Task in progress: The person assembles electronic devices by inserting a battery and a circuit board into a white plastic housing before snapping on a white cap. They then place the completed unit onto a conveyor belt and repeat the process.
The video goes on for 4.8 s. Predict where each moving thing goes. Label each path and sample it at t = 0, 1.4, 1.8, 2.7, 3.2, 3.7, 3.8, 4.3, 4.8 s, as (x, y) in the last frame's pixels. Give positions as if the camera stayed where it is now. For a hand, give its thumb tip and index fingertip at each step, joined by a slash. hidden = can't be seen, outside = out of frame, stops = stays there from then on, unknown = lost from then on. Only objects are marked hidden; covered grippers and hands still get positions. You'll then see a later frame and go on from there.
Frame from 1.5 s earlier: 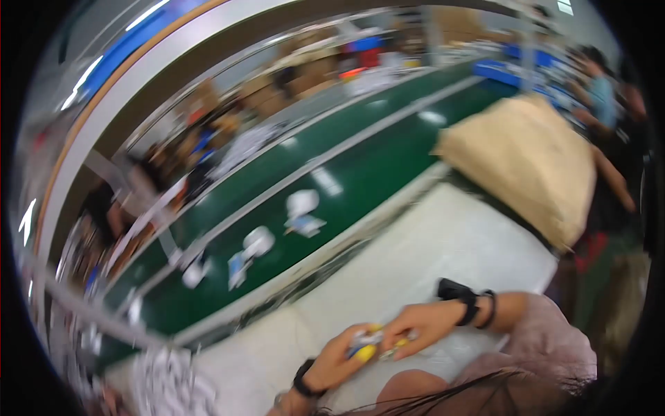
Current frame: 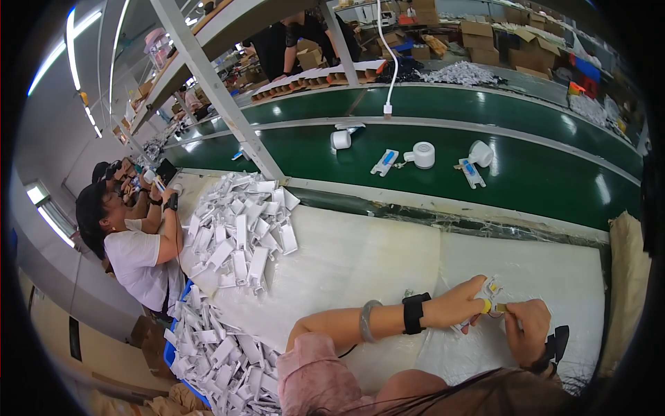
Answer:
white mini fan with blue battery: (490, 304) (486, 302) (491, 309) (488, 307) (488, 304) (489, 302) (484, 297) (463, 191) (463, 191)
white mini fan with blue battery: (406, 158) (406, 158) (406, 158) (406, 158) (406, 158) (406, 158) (406, 158) (406, 158) (335, 155)
left hand: (486, 303)/(492, 293) (477, 306)/(488, 294) (480, 316)/(497, 298) (478, 322)/(494, 294) (485, 312)/(495, 291) (487, 299)/(493, 300) (488, 279)/(494, 280) (412, 170)/(406, 158) (347, 162)/(336, 143)
right hand: (509, 315)/(511, 308) (503, 311)/(508, 305) (501, 320)/(504, 311) (494, 314)/(501, 307) (490, 315)/(499, 309) (496, 311)/(504, 301) (497, 311)/(508, 295) (495, 314)/(498, 298) (489, 319)/(489, 310)

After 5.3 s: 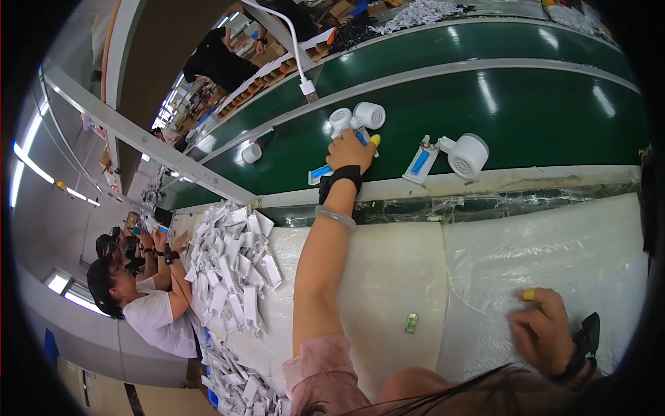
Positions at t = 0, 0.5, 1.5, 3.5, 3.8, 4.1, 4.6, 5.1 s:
white mini fan with blue battery: (365, 125) (359, 123) (404, 248) (525, 374) (527, 353) (519, 347) (516, 353) (524, 371)
white mini fan with blue battery: (335, 140) (329, 135) (377, 233) (535, 310) stops
left hand: (376, 143)/(352, 134) (355, 142)/(336, 137) (379, 271)/(388, 250) (520, 384)/(530, 337) (518, 341)/(531, 304) (518, 332)/(526, 299) (514, 323)/(522, 301) (505, 351)/(524, 310)
right hand: (521, 330)/(520, 321) (522, 332)/(520, 323) (520, 328)/(517, 321) (522, 373)/(523, 359) (525, 376)/(531, 366) (521, 377)/(516, 364) (543, 342)/(548, 336) (533, 350)/(538, 350)

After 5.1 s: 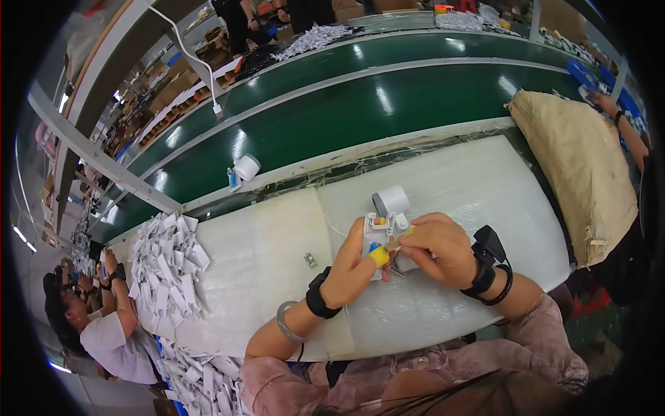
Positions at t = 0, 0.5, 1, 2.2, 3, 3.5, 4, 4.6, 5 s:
white mini fan with blue battery: (381, 239) (393, 251) (397, 248) (386, 251) (380, 268) (388, 246) (392, 248) (364, 203) (266, 130)
left hand: (381, 252)/(385, 221) (387, 268)/(393, 232) (389, 268)/(394, 233) (394, 264)/(395, 237) (408, 261)/(409, 236) (396, 261)/(401, 242) (392, 265)/(403, 245) (328, 178)/(341, 175) (340, 201)/(334, 191)
right hand: (409, 249)/(406, 242) (407, 257)/(408, 250) (407, 255)/(406, 247) (405, 257)/(404, 251) (410, 258)/(413, 252) (406, 258)/(403, 250) (405, 258)/(407, 252) (422, 216)/(422, 206) (418, 216)/(401, 210)

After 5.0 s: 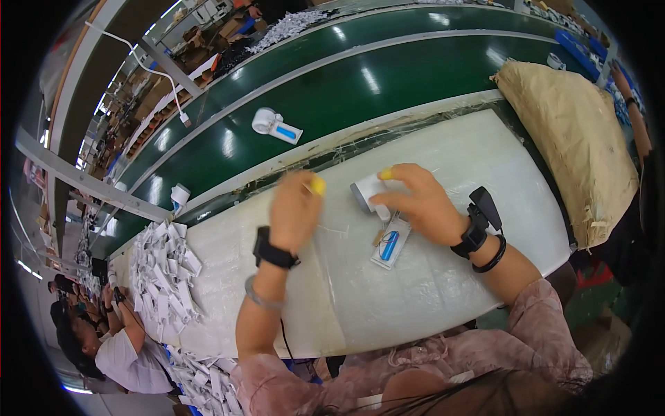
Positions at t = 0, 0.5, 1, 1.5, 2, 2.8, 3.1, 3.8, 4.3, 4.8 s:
white mini fan with blue battery: (384, 218) (382, 203) (380, 199) (382, 210) (349, 221) (359, 220) (365, 221) (371, 226) stops
left hand: (318, 195)/(311, 184) (385, 243)/(372, 220) (367, 234)/(360, 210) (371, 230)/(357, 207) (353, 211)/(362, 198) (359, 220)/(368, 205) (368, 236)/(373, 208) (375, 239)/(379, 215) (376, 243)/(377, 217) (378, 237)/(376, 212)
right hand: (400, 204)/(381, 200) (402, 207)/(396, 200) (393, 215)/(376, 199) (396, 221)/(387, 212) (394, 210)/(386, 199) (388, 227)/(384, 217) (389, 227)/(386, 221) stops

